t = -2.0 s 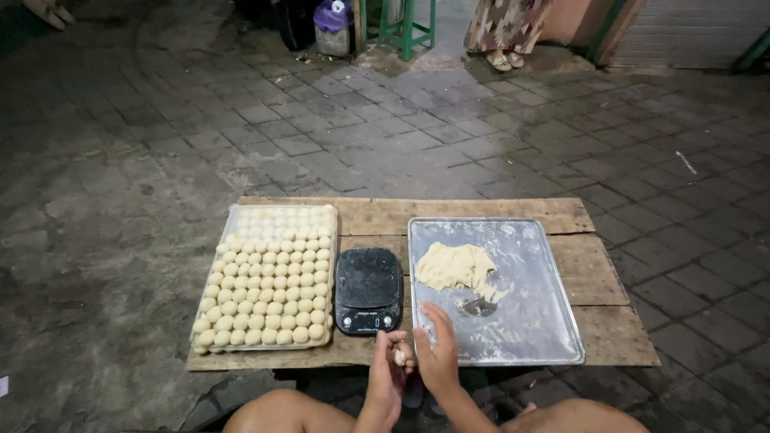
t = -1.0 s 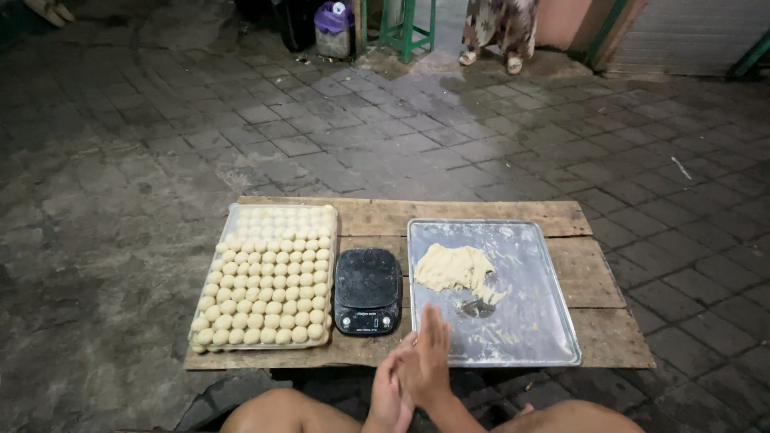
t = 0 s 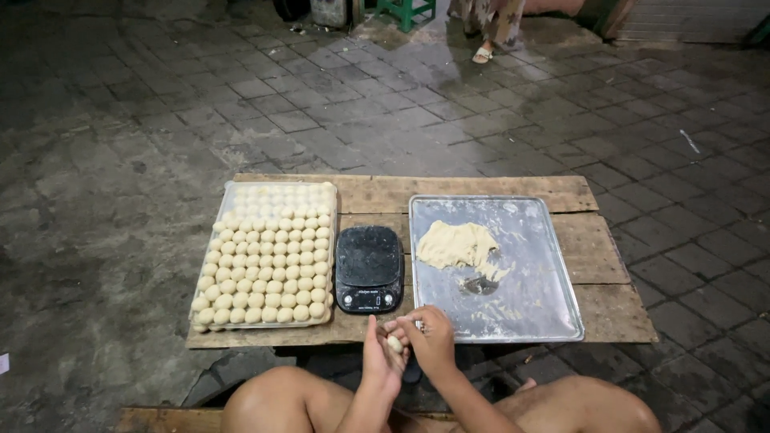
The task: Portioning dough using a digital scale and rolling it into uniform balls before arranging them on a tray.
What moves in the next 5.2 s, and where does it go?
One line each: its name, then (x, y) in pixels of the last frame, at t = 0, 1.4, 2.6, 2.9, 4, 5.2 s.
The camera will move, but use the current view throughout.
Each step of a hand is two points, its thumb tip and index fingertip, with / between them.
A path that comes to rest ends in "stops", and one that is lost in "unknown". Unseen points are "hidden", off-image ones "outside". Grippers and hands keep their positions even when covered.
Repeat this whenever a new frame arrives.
small dough ball: (395, 344) (410, 334) (390, 299) (376, 268) (362, 262) (362, 262)
left hand: (370, 317)/(392, 326) (408, 342)/(411, 310) (392, 299)/(387, 290) (378, 268)/(373, 270) (445, 343)/(433, 337) (446, 347)/(433, 336)
right hand: (404, 322)/(409, 324) (406, 340)/(406, 311) (411, 333)/(422, 300) (413, 330)/(420, 303) (474, 272)/(484, 262) (488, 283)/(491, 285)

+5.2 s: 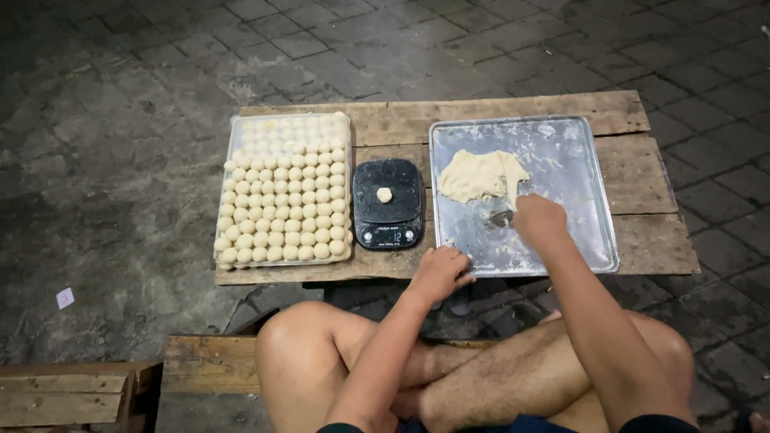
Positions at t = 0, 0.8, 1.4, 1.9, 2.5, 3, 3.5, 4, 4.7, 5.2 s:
small dough ball: (384, 195) hidden hidden hidden hidden (423, 279) (422, 263) (270, 159) hidden hidden
left hand: (473, 278)/(460, 267) (401, 204)/(385, 185) (437, 277)/(438, 251) (449, 296)/(454, 264) (412, 282)/(436, 270) (415, 267)/(423, 251) (412, 264)/(421, 262) (281, 156)/(268, 149) (296, 148)/(288, 138) (448, 254)/(445, 238)
right hand: (521, 213)/(525, 214) (514, 215)/(523, 190) (421, 319)/(429, 253) (442, 299)/(460, 238) (421, 278)/(434, 234) (420, 293)/(415, 264) (419, 282)/(418, 253) (405, 265)/(411, 232) (402, 250)/(403, 222) (452, 225)/(460, 207)

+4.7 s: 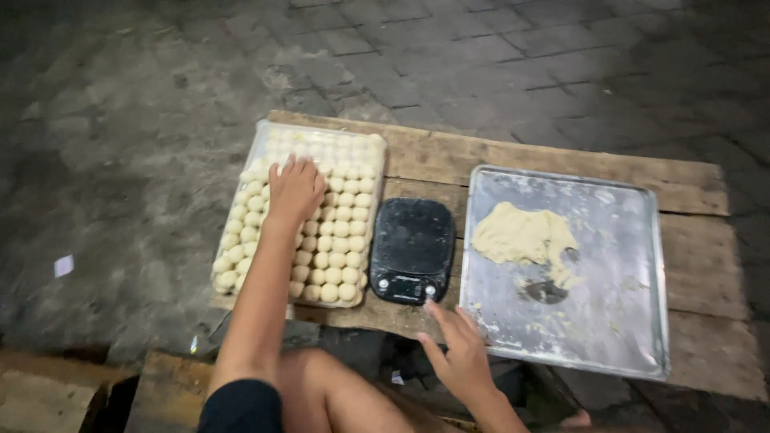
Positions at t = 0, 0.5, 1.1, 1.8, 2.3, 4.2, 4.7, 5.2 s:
small dough portion: hidden hidden hidden (562, 286) (543, 312) (412, 257) stops
left hand: (319, 179)/(312, 165) (475, 344)/(474, 322) (521, 380)/(493, 360) (517, 372)/(496, 350) (515, 354)/(499, 350) (425, 288)/(414, 275) (487, 371)/(473, 360) (492, 372)/(481, 358)
right hand: (422, 336)/(429, 302) (490, 329)/(505, 309) (543, 295)/(573, 277) (570, 303)/(564, 298) (557, 331)/(554, 319) unknown

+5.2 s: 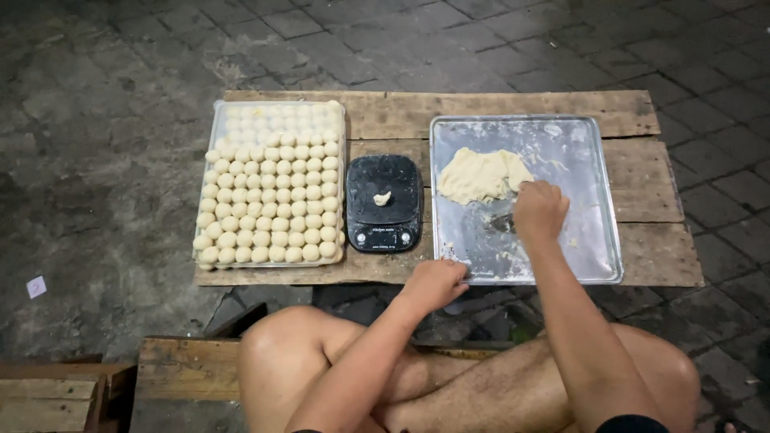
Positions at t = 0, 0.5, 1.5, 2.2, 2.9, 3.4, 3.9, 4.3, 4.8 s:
small dough scrap: (515, 185) (495, 234) (384, 196) hidden hidden hidden hidden hidden hidden
tiny dough scrap: hidden hidden hidden hidden (519, 196) (515, 194) (426, 203) hidden hidden
left hand: (465, 289)/(455, 280) (462, 288)/(457, 276) (388, 194)/(384, 195) (368, 227)/(363, 227) (460, 299)/(452, 292) (453, 284)/(451, 277) (454, 278)/(453, 269) (457, 271)/(452, 270) (452, 281)/(449, 273)
right hand: (519, 191)/(522, 193) (504, 239)/(501, 238) (456, 234)/(463, 209) (509, 217)/(519, 206) (507, 199)/(517, 194) (520, 202)/(518, 193) (436, 212)/(428, 201) (377, 203)/(380, 195) (435, 229)/(430, 212)

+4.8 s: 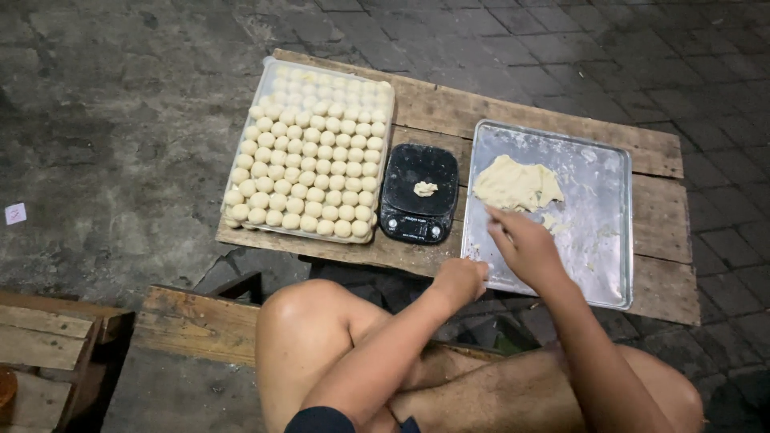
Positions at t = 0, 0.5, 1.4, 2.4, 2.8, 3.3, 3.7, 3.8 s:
small dough portion: (425, 189) (425, 189) hidden (467, 318) (459, 312) hidden hidden hidden
left hand: (481, 285)/(478, 278) (453, 211)/(444, 206) (492, 287)/(512, 286) (451, 284)/(494, 272) (435, 283)/(467, 265) (441, 313)/(478, 270) (459, 290)/(495, 269) (464, 290)/(480, 280)
right hand: (491, 231)/(488, 213) (523, 266)/(524, 255) (528, 319)/(552, 260) (487, 328)/(528, 275) (463, 338)/(501, 263) (453, 394)/(474, 316) (456, 387)/(465, 315) (461, 349)/(478, 276)

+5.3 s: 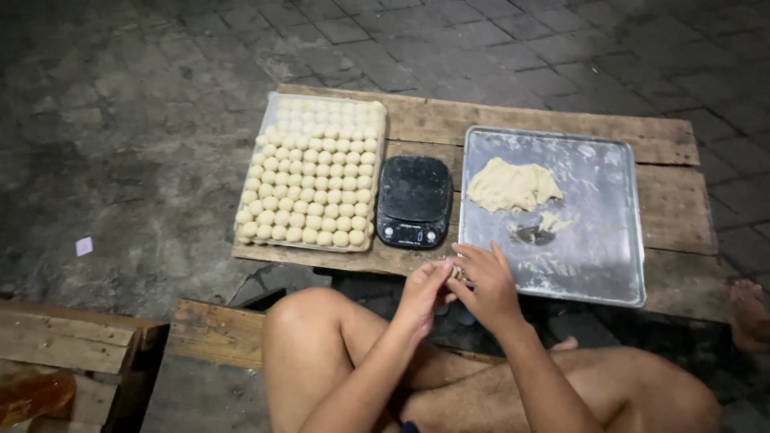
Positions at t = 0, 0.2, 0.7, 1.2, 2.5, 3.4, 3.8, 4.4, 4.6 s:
small dough portion: (456, 272) (449, 265) (309, 117) hidden hidden hidden hidden hidden hidden
torn dough piece: hidden hidden hidden hidden hidden (547, 220) (576, 226) (533, 227) (478, 235)
left hand: (448, 263)/(452, 267) (450, 262)/(449, 258) (317, 120)/(308, 116) (311, 118)/(307, 121) (507, 282)/(492, 271) (509, 282)/(493, 269) (510, 284)/(497, 269) (486, 236)/(497, 237) (475, 229)/(477, 226)
right hand: (448, 281)/(450, 260) (447, 278)/(446, 252) (438, 265)/(441, 235) (433, 254)/(435, 232) (550, 190)/(566, 180) (550, 245)/(547, 243) (585, 227)/(582, 219) (537, 238)/(535, 227) (491, 242)/(486, 230)

